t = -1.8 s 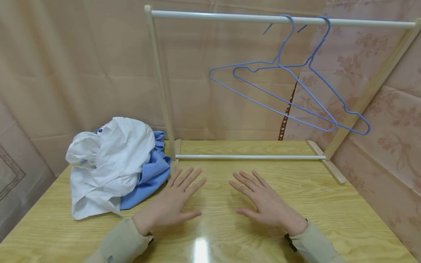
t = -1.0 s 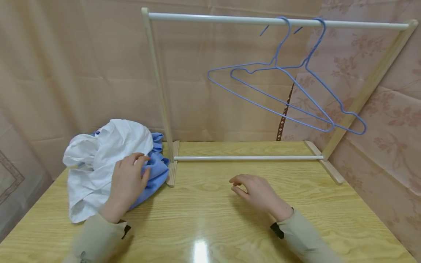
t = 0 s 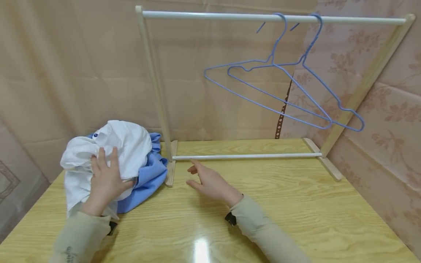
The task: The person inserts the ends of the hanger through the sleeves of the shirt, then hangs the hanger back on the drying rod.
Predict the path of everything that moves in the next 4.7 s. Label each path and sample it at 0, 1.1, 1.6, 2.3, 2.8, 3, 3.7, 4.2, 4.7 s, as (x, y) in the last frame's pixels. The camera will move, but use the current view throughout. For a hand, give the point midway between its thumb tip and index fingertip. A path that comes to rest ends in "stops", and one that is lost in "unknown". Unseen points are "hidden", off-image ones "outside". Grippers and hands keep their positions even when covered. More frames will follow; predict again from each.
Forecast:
white button-up shirt: (109, 161) (111, 160) (120, 164) (123, 169) (124, 176) (125, 178) (141, 178) (152, 176) (162, 174)
light blue shirt: (147, 177) (147, 177) (147, 177) (109, 139) (118, 140) stops
left hand: (124, 164) (115, 155) (130, 160) (146, 170) (149, 172) (153, 173) (169, 175) (169, 172) (171, 167)
right hand: (188, 169) (153, 166) (150, 166) (158, 171) (161, 175) (166, 174) (191, 163) (204, 156) (208, 154)

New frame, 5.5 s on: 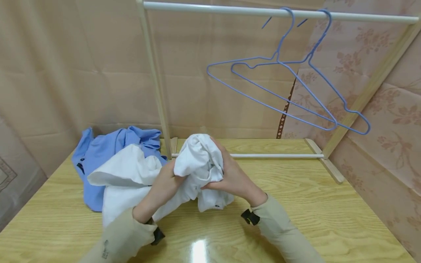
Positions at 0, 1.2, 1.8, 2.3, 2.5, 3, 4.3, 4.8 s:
white button-up shirt: (174, 177) (188, 174) (190, 173) (190, 178) (191, 182) (188, 196) (199, 182) (201, 180)
left hand: (192, 165) (192, 169) (206, 179) (197, 174) (196, 173) (196, 176) (206, 176) (208, 183)
right hand: (207, 162) (232, 147) (227, 151) (224, 152) (231, 149) (213, 177) (229, 155) (236, 148)

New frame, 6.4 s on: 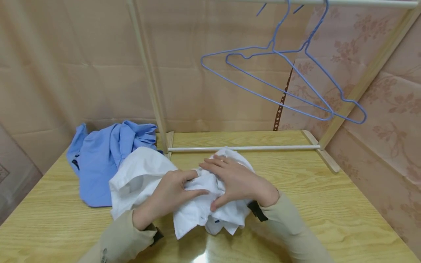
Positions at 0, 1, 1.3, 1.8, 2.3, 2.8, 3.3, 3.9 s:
white button-up shirt: (192, 194) (196, 172) (200, 168) (203, 169) (204, 180) (204, 187) (206, 188) (207, 175)
left hand: (201, 190) (194, 171) (197, 175) (201, 170) (194, 176) (193, 174) (183, 169) (165, 153)
right hand: (206, 185) (228, 154) (230, 150) (236, 144) (226, 152) (220, 151) (237, 143) (264, 129)

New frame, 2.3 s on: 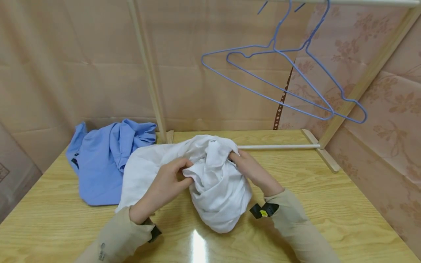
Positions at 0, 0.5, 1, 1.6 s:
white button-up shirt: (204, 179) (204, 186) (207, 187) (208, 174)
left hand: (194, 175) (193, 173) (184, 168) (165, 152)
right hand: (226, 151) (220, 150) (238, 142) (264, 128)

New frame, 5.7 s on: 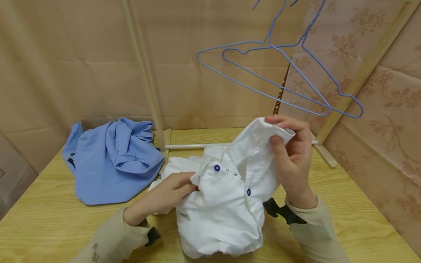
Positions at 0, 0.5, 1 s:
left hand: (204, 184) (209, 186) (208, 207)
right hand: (275, 130) (278, 140) (280, 134)

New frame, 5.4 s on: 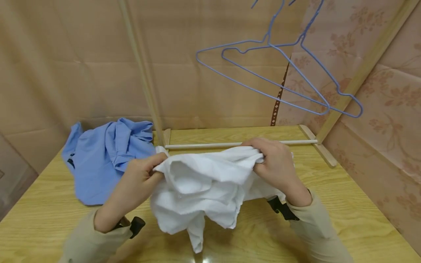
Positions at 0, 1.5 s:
white button-up shirt: (207, 186) (209, 173)
left hand: (169, 170) (141, 149)
right hand: (250, 152) (257, 139)

